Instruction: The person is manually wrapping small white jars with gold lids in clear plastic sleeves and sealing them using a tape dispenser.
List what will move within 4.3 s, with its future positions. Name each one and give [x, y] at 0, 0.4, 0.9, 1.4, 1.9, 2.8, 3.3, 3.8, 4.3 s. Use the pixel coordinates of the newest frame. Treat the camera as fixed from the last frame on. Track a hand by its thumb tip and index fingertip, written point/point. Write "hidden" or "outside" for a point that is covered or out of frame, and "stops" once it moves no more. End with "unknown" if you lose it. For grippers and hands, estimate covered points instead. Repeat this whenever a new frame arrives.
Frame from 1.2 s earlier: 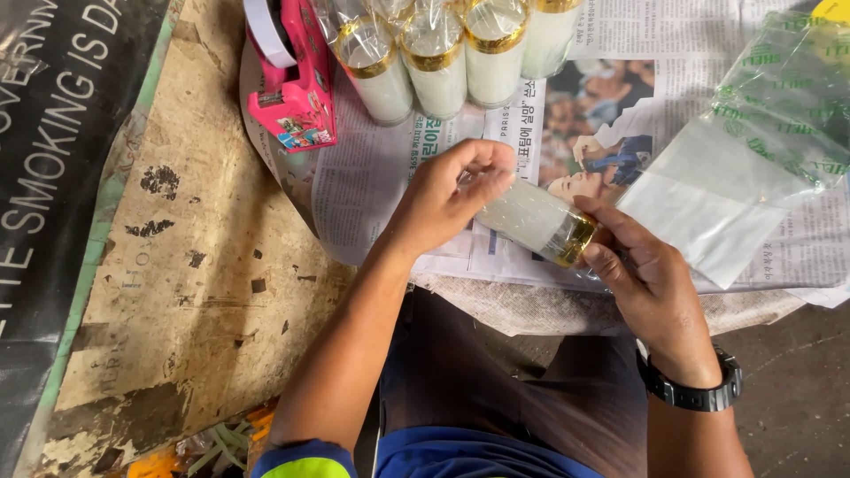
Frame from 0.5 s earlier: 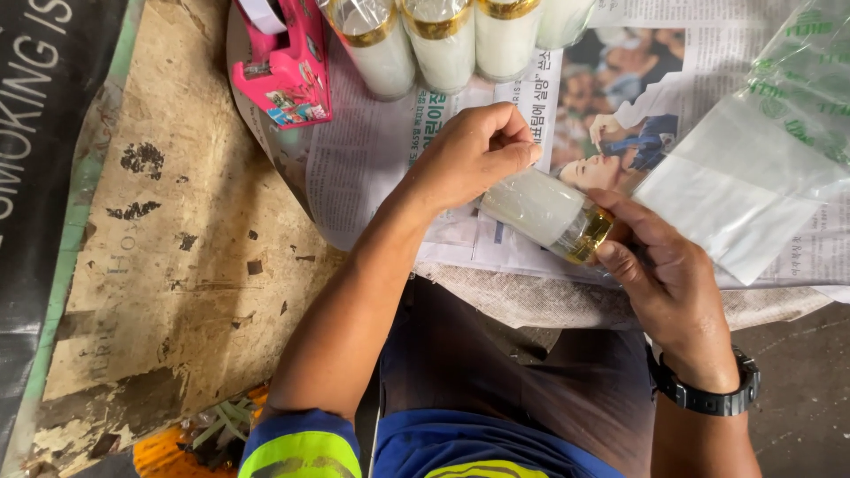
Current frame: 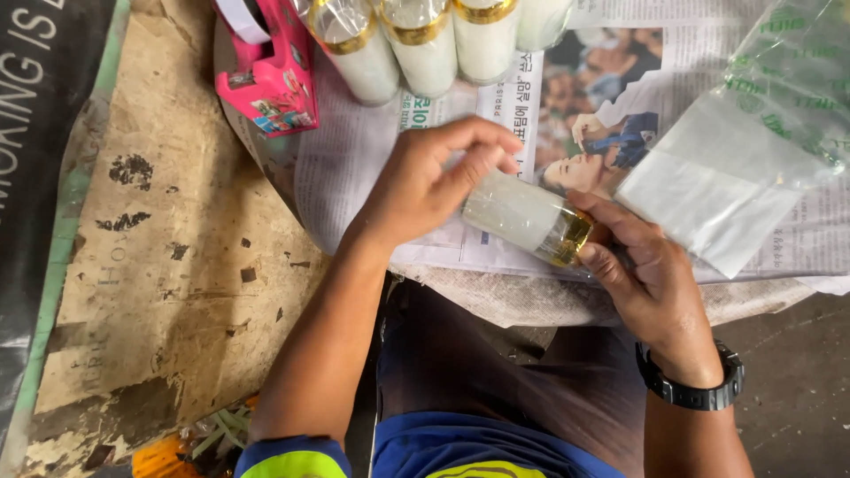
white jar with gold lid in clear plastic sleeve: [526, 218] [521, 228] [567, 213] [598, 196] [593, 197] [563, 210] stops
left hand: [499, 153]/[518, 153] [492, 272]/[504, 176] [521, 194]/[627, 147] [587, 199]/[573, 194] [582, 184]/[556, 192] [561, 193]/[556, 190] [218, 88]/[219, 70] [280, 77]/[216, 55] [232, 38]/[252, 63]
right hand: [580, 249]/[574, 196] [583, 252]/[575, 203] [573, 242]/[624, 140] [579, 226]/[610, 131] [591, 220]/[603, 174] [600, 207]/[589, 194] [546, 227]/[584, 198] stops

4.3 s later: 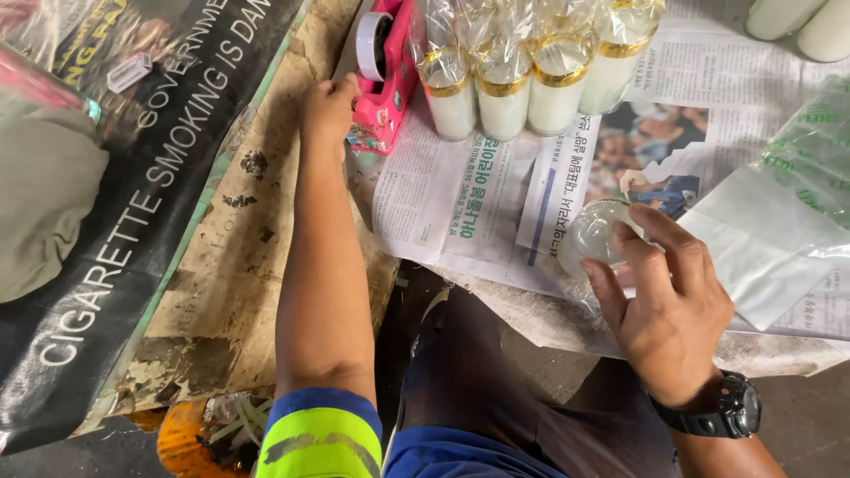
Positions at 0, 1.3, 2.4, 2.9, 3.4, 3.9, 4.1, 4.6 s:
white jar with gold lid in clear plastic sleeve: [600, 243] [605, 227] [620, 220] [626, 228] [625, 222] [621, 225] [619, 229] [614, 230]
strip of clear adhesive tape: hidden [384, 152] [630, 192] [634, 192] [633, 193] [642, 184] [639, 183] [631, 194]
left hand: [351, 79]/[360, 99] [384, 176]/[390, 180] [599, 218]/[633, 211] [610, 200]/[646, 182] [641, 204]/[634, 188] [643, 175]/[638, 180] [639, 176]/[632, 181] [632, 182]/[622, 190]
right hand: [587, 255]/[622, 232] [604, 252]/[632, 216] [618, 248]/[636, 225] [622, 247]/[631, 226] [623, 248]/[632, 220] [612, 249]/[631, 221] [609, 252]/[632, 224] [604, 259]/[648, 235]

